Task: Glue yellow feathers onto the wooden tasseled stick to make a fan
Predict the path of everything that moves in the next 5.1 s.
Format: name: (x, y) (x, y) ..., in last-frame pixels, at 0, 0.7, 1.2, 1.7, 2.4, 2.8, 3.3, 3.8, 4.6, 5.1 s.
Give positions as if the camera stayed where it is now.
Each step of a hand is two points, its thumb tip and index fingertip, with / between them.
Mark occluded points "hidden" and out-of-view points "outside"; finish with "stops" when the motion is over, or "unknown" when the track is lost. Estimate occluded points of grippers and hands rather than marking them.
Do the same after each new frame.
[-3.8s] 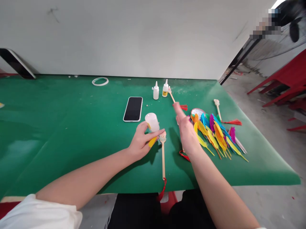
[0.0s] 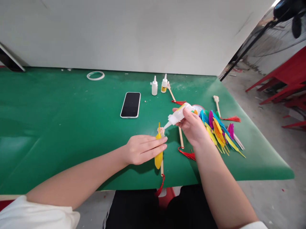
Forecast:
white glue bottle with yellow label: (179, 115) (179, 115) (178, 123) (177, 128) (184, 115) (184, 115) (183, 116) (183, 121) (185, 118) (188, 116)
golden yellow feather: (158, 155) (158, 157) (159, 155) (159, 154) (158, 158) (159, 160) (159, 159) (163, 164) (158, 168) (158, 166)
left hand: (158, 152)/(166, 149) (158, 150)/(167, 148) (157, 148)/(167, 144) (158, 148)/(166, 144) (160, 150)/(168, 147) (162, 153)/(169, 151) (163, 153)/(169, 152) (161, 152)/(169, 152) (162, 158)/(170, 155) (163, 154)/(170, 154)
right hand: (183, 108)/(175, 110) (180, 109)/(177, 115) (174, 113)/(179, 121) (170, 116)/(186, 127) (187, 107)/(185, 117) (189, 105)/(185, 116) (189, 106)/(187, 117) (182, 110)/(186, 119) (182, 109)/(183, 119) (193, 104)/(186, 115)

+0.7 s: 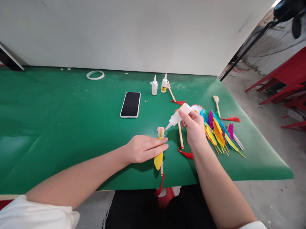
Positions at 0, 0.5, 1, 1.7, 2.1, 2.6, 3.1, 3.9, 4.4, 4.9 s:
white glue bottle with yellow label: (179, 115) (178, 123) (177, 128) (184, 114) (184, 115) (183, 116) (183, 121) (185, 118) (188, 115) (187, 117)
golden yellow feather: (158, 157) (159, 155) (159, 154) (158, 158) (159, 159) (159, 159) (162, 164) (158, 168) (158, 166) (154, 164)
left hand: (158, 150)/(167, 148) (157, 147)/(167, 144) (158, 147)/(166, 144) (160, 150)/(168, 147) (162, 153)/(169, 151) (163, 153)/(169, 152) (161, 152)/(169, 151) (162, 157)/(170, 155) (163, 154)/(170, 154) (161, 153)/(168, 152)
right hand: (180, 109)/(177, 114) (174, 113)/(179, 121) (170, 115)/(186, 126) (187, 106)/(186, 117) (189, 105)/(185, 115) (189, 106)/(187, 117) (183, 110)/(186, 119) (182, 109)/(183, 118) (193, 104)/(186, 115) (196, 105)/(186, 117)

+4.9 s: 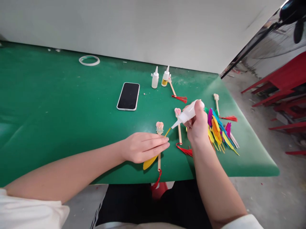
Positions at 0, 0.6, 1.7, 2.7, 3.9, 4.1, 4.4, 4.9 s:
left hand: (160, 149)/(167, 148) (158, 148)/(168, 146) (159, 145)/(168, 144) (158, 144)/(168, 143) stops
right hand: (200, 101)/(188, 113) (191, 102)/(188, 114) (190, 100)/(184, 112) (189, 103)/(185, 112) (187, 107)/(185, 110) (184, 108)/(182, 112) stops

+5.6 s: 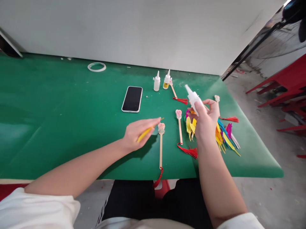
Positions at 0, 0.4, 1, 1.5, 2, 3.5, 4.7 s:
white glue bottle with yellow label: (196, 101) (188, 106) (174, 114) stops
golden yellow feather: (145, 134) (142, 114) (146, 120) (146, 121) (146, 121) (144, 117) (149, 123)
left hand: (152, 129)/(160, 122) (147, 114)/(147, 110) (152, 121)/(146, 108) (152, 121)/(146, 109) (152, 121)/(147, 110) (156, 129)/(157, 129) (143, 120)/(151, 121)
right hand: (197, 103)/(201, 101) (184, 108)/(187, 102) (169, 118)/(176, 111) (169, 119)/(179, 106) (173, 131)/(166, 128) (167, 134)/(159, 130) (165, 135)/(158, 134)

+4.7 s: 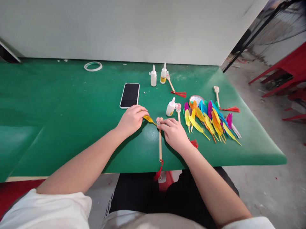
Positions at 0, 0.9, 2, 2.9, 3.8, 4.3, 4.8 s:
white glue bottle with yellow label: (171, 108) (171, 108) (171, 108) (171, 108) (192, 118) (190, 121) (189, 122)
pale yellow feather: (197, 125) (196, 124) (168, 120) (160, 135) (160, 149) (162, 152) (163, 154)
left hand: (141, 115)/(150, 116) (152, 125)/(161, 127) (164, 135)/(166, 127) (156, 131)/(162, 126) (160, 143)/(169, 143) (162, 147)/(172, 147) (161, 146)/(172, 146)
right hand: (163, 129)/(157, 128) (191, 116)/(192, 118) (169, 125)/(168, 122) (168, 114)/(171, 108) (208, 106)/(192, 110) (204, 114)/(187, 117) (201, 116)/(186, 118)

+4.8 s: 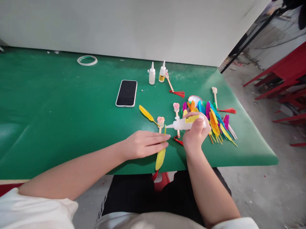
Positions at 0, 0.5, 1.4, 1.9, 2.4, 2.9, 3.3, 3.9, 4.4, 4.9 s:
right hand: (201, 117)/(185, 119) (201, 117)/(186, 119) (200, 118)/(186, 118) (200, 121)/(183, 120) (204, 119)/(185, 117) (210, 120)/(185, 120) (209, 119)/(186, 118) (210, 109)/(191, 114) (207, 109)/(190, 113) (206, 109)/(191, 112)

